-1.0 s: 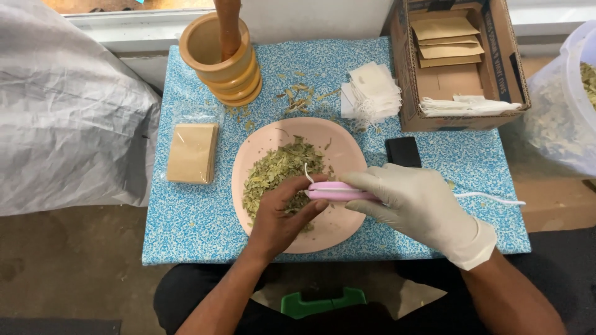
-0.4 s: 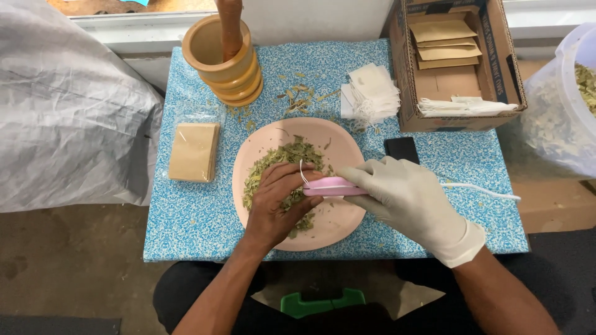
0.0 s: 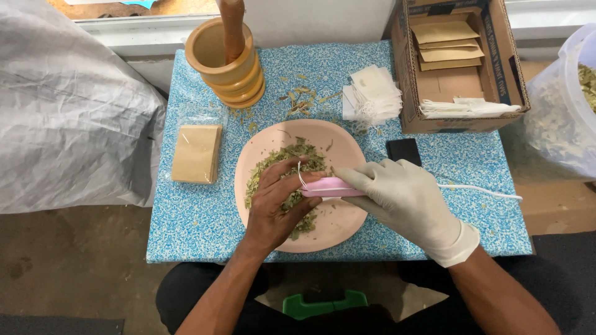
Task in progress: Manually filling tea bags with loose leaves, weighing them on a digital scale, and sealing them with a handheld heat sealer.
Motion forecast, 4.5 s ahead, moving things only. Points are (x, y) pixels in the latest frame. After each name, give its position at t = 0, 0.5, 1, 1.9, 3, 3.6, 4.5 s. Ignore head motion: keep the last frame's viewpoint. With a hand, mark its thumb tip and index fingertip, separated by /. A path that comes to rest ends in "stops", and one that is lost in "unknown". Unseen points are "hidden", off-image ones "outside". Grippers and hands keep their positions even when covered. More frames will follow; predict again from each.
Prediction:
pink handheld heat sealer: (338, 188) (337, 186) (346, 177) (352, 170) (345, 179) (343, 180) (348, 182)
filled white tea bag: (328, 198) (326, 197) (328, 190) (329, 183) (327, 193) stops
left hand: (320, 198)/(318, 174) (320, 193)/(315, 169) (316, 189)/(321, 177) (321, 200)/(322, 171) (314, 184)/(321, 177) stops
right hand: (341, 194)/(340, 173) (341, 198)/(330, 171) (347, 187)/(337, 169) (353, 182)/(347, 161) (343, 191)/(339, 168) (341, 190)/(333, 166) (347, 200)/(342, 169)

